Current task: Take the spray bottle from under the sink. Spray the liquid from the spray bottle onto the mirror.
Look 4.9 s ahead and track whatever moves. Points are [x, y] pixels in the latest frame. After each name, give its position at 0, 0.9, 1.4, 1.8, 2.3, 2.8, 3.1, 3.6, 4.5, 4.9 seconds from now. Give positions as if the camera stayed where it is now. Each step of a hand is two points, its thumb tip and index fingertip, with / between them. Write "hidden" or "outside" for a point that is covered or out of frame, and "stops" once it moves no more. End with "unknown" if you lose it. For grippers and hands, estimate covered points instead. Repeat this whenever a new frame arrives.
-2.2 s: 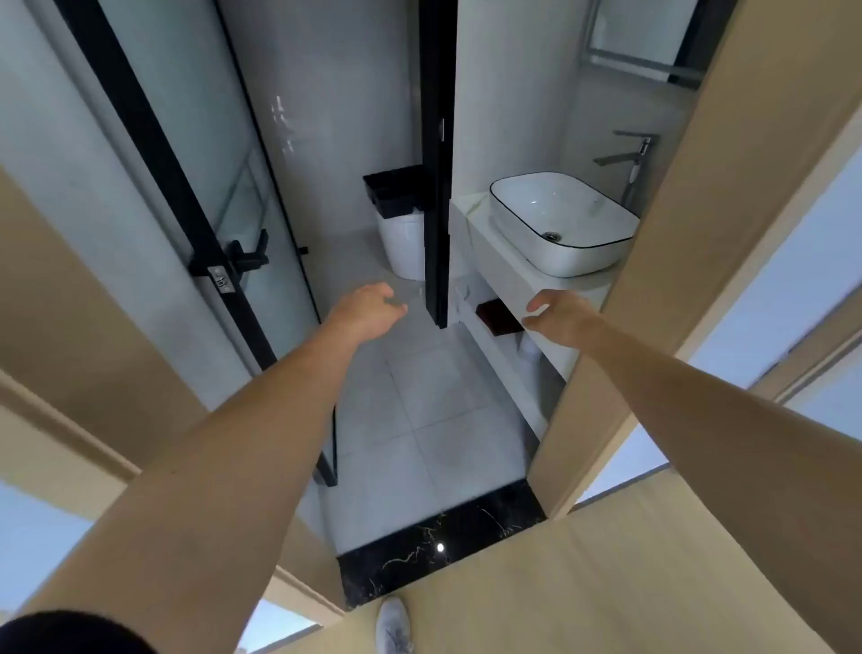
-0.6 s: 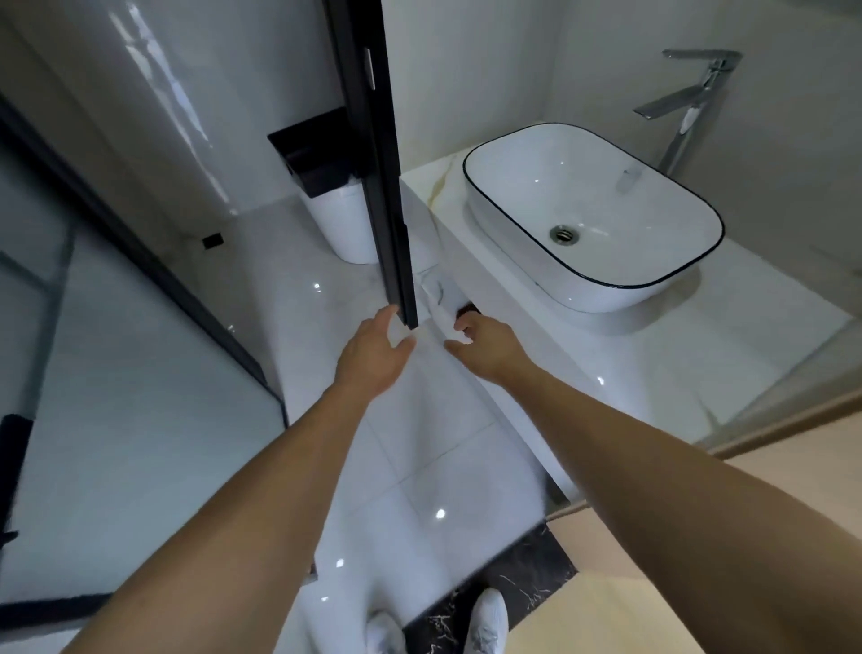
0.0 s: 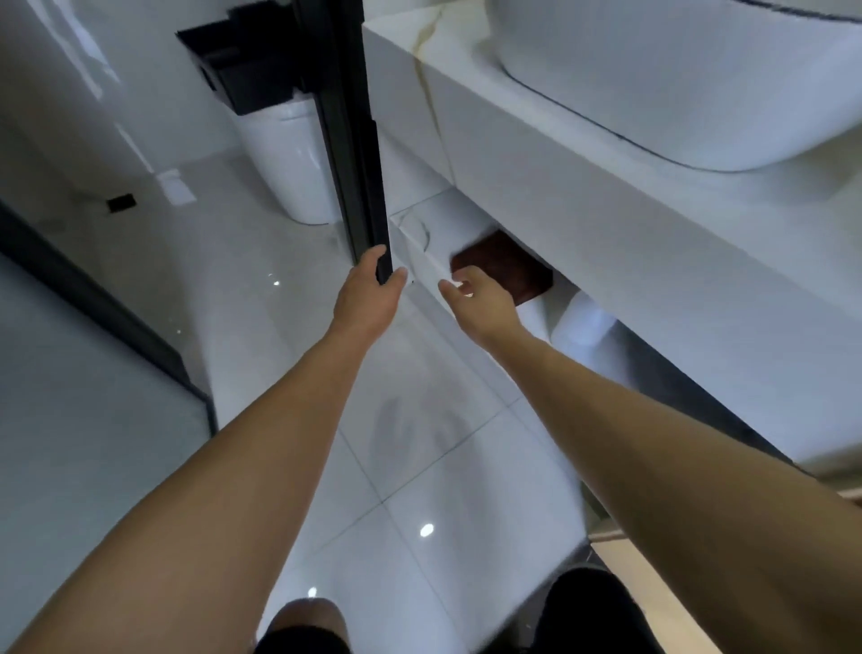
white spray bottle with green trigger: [583, 321] [583, 321] [583, 321] [583, 321] [539, 330] [394, 275] [319, 45] hidden hidden hidden
left hand: [401, 264]/[380, 242] [493, 326]/[491, 308] [483, 325]/[485, 307] [473, 324]/[476, 308] [493, 323]/[508, 328] [346, 275]/[376, 276] [281, 110]/[301, 85] unknown
right hand: [442, 281]/[454, 280] [552, 346]/[554, 343] [571, 315]/[634, 311] [564, 317]/[609, 308] [521, 336]/[553, 322] [378, 292]/[405, 261] [295, 79]/[336, 42] unknown

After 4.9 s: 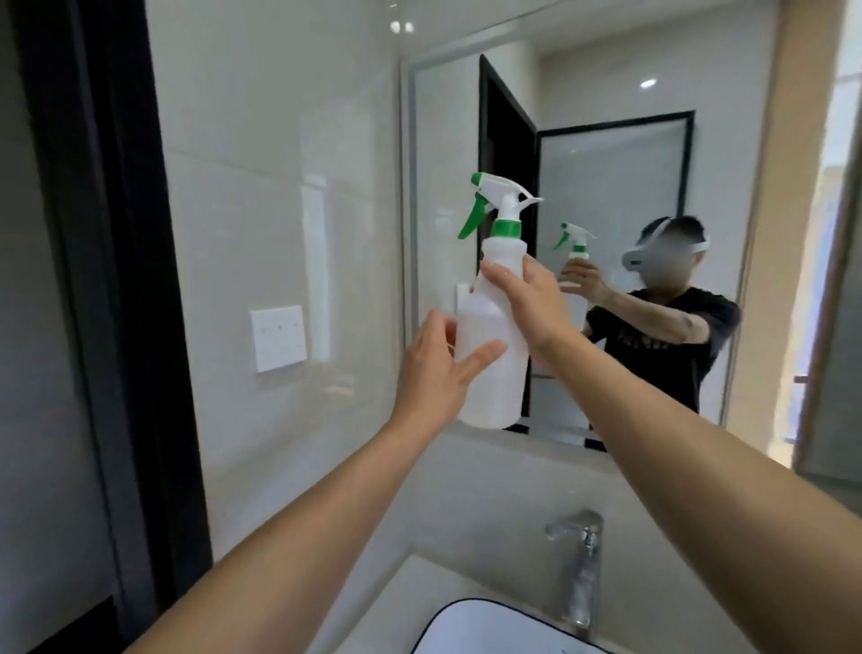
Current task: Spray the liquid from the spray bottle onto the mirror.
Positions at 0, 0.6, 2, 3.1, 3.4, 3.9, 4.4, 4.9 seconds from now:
white spray bottle with green trigger: [496, 317] [601, 304] [584, 269] [489, 228] [464, 220] [445, 235] [427, 238] [431, 236]
left hand: [505, 339]/[462, 337] [566, 174]/[580, 185] [593, 258]/[559, 209] [511, 177]/[503, 179] [488, 180]/[473, 160] [474, 191]/[455, 166] [450, 176]/[431, 172] [451, 184]/[434, 156]
right hand: [482, 265]/[483, 269] [588, 255]/[589, 260] [573, 218]/[573, 211] [483, 269]/[478, 233] [448, 264]/[468, 214] [434, 281]/[457, 234] [422, 284]/[441, 237] [422, 283]/[446, 237]

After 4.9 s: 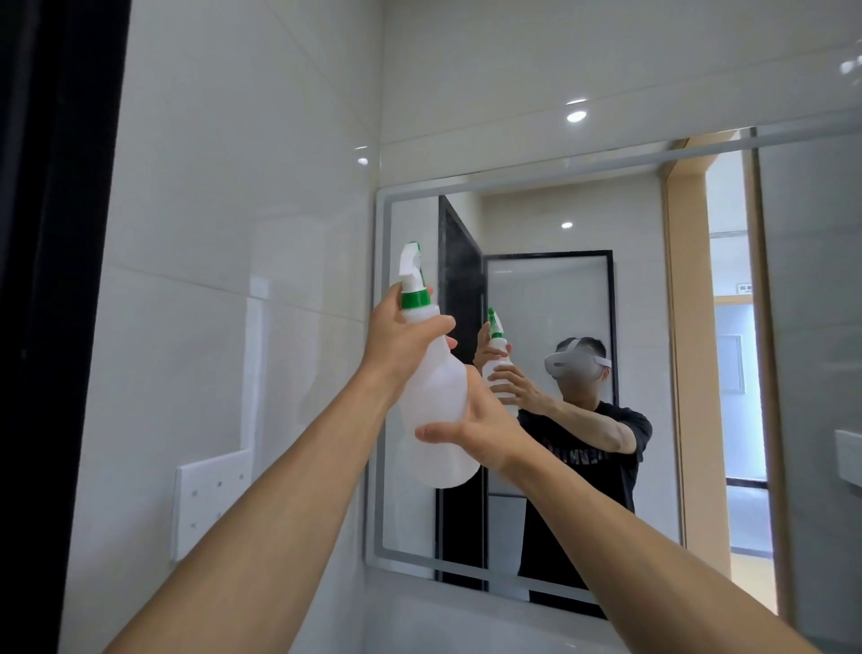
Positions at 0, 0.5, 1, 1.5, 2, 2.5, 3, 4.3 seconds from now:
white spray bottle with green trigger: [432, 378] [471, 376] [522, 375] [566, 373] [618, 371] [682, 379] [765, 387] [851, 444]
left hand: [452, 320]/[431, 289] [487, 324]/[471, 303] [543, 324]/[528, 291] [583, 321]/[566, 292] [640, 319]/[622, 285] [709, 323]/[693, 282] [804, 318]/[776, 287] outside
right hand: [418, 431]/[440, 372] [452, 429]/[473, 370] [505, 427]/[523, 364] [549, 430]/[566, 362] [600, 433]/[621, 368] [657, 434]/[692, 372] [736, 448]/[769, 379] [806, 500]/outside

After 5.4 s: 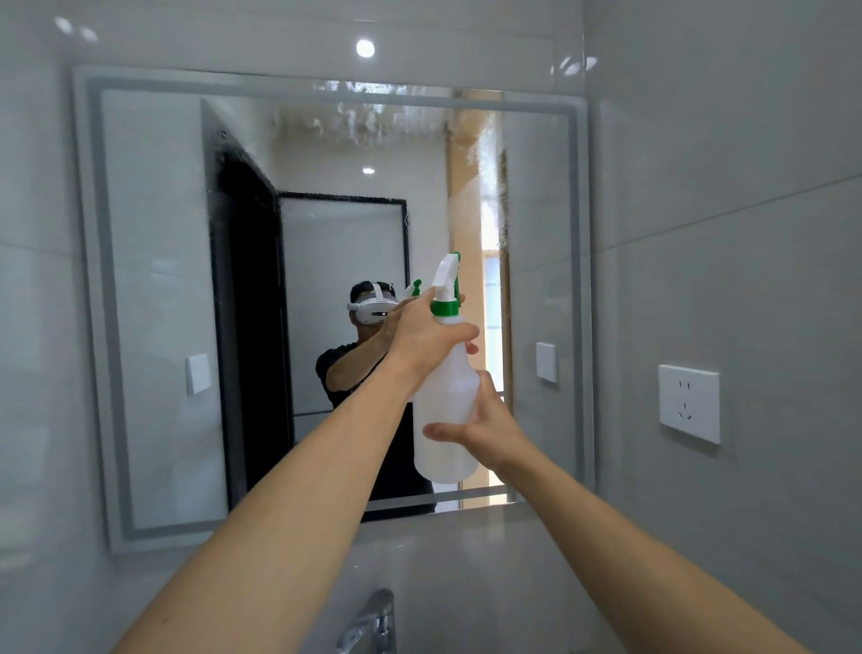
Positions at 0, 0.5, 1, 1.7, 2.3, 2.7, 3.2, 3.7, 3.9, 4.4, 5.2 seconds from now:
white spray bottle with green trigger: [446, 380] [452, 383] [436, 385] [317, 394] [301, 406] [299, 409] [268, 391] [194, 416] [189, 413] [213, 406] [223, 414]
left hand: [477, 334]/[463, 304] [479, 333]/[462, 307] [460, 337]/[444, 313] [259, 232]/[306, 282] [293, 268]/[296, 290] [288, 272]/[293, 289] [299, 317]/[281, 291] [226, 341]/[192, 326] [216, 343]/[183, 332] [248, 320]/[226, 295] [262, 338]/[234, 311]
right hand: [424, 427]/[456, 375] [433, 428]/[462, 378] [423, 433]/[447, 377] [300, 457]/[322, 382] [289, 472]/[305, 395] [285, 474]/[302, 399] [253, 451]/[261, 387] [173, 485]/[198, 411] [165, 486]/[193, 409] [199, 475]/[220, 397] [204, 478]/[229, 406]

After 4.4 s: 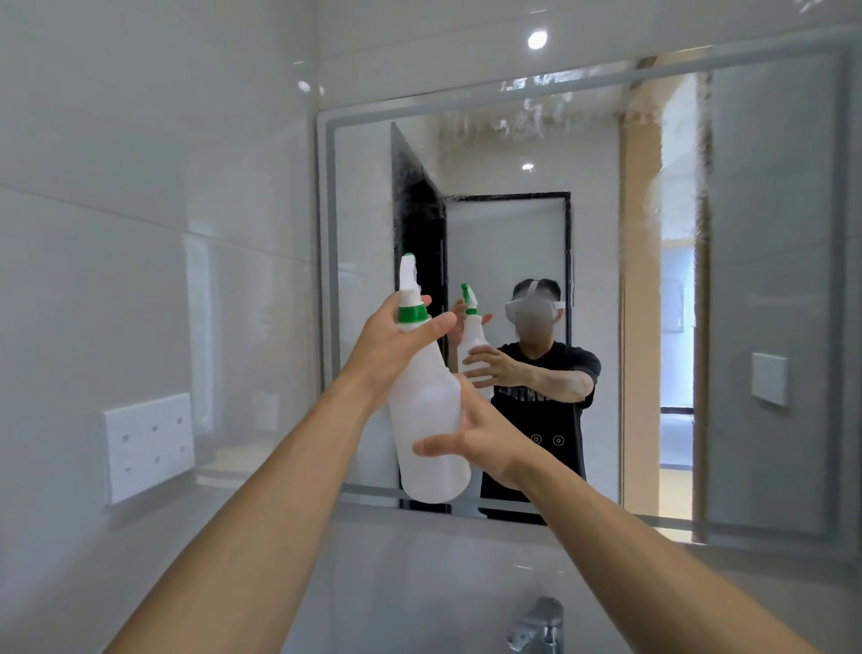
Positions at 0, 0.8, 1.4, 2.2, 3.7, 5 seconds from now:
white spray bottle with green trigger: [424, 391] [429, 399] [392, 421] [354, 486] [455, 497] [733, 545]
left hand: [458, 316]/[435, 293] [465, 333]/[438, 308] [424, 363]/[396, 326] [383, 435]/[365, 406] [482, 454]/[472, 421] [781, 501]/[765, 457]
right hand: [413, 450]/[424, 383] [416, 454]/[431, 393] [379, 479]/[395, 414] [339, 546]/[361, 481] [438, 553]/[463, 491] [707, 602]/[732, 532]

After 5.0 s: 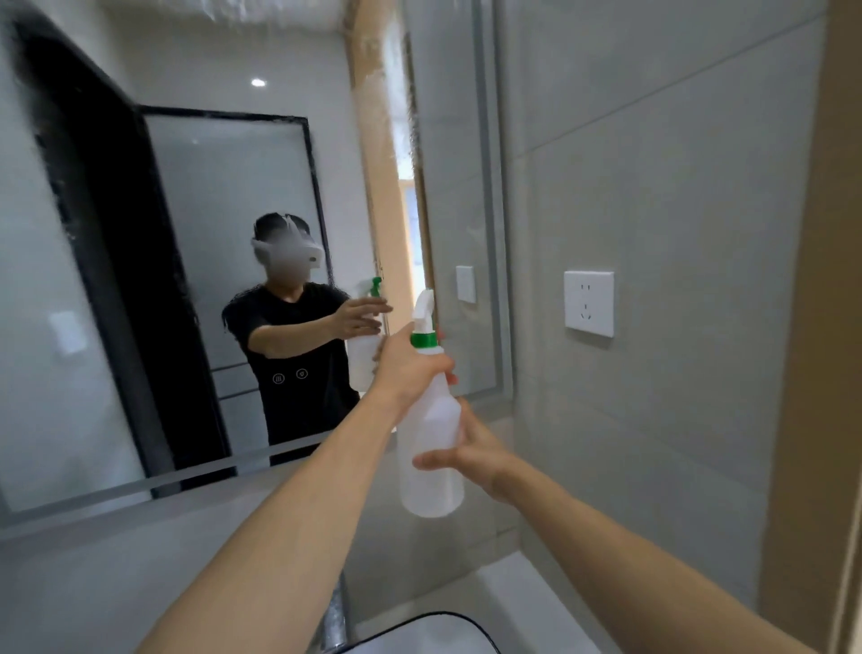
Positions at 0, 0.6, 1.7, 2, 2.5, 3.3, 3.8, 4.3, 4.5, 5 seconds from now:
white spray bottle with green trigger: [428, 414] [459, 434] [348, 487] [298, 495] [207, 530] [16, 460] [49, 331] [187, 262] [238, 250] [317, 228]
left hand: [454, 370]/[444, 340] [482, 390]/[473, 363] [364, 438]/[353, 416] [316, 451]/[301, 423] [216, 475]/[200, 450] [19, 400]/outside [52, 267]/[26, 229] [203, 202]/[192, 166] [257, 196]/[243, 168] [340, 175]/[328, 144]
right hand: [411, 464]/[431, 404] [438, 485]/[456, 424] [336, 544]/[357, 474] [284, 556]/[307, 478] [196, 597]/[219, 501] [3, 542]/[43, 450] [48, 404]/[73, 328] [174, 326]/[198, 260] [216, 312]/[240, 247] [303, 285]/[325, 233]

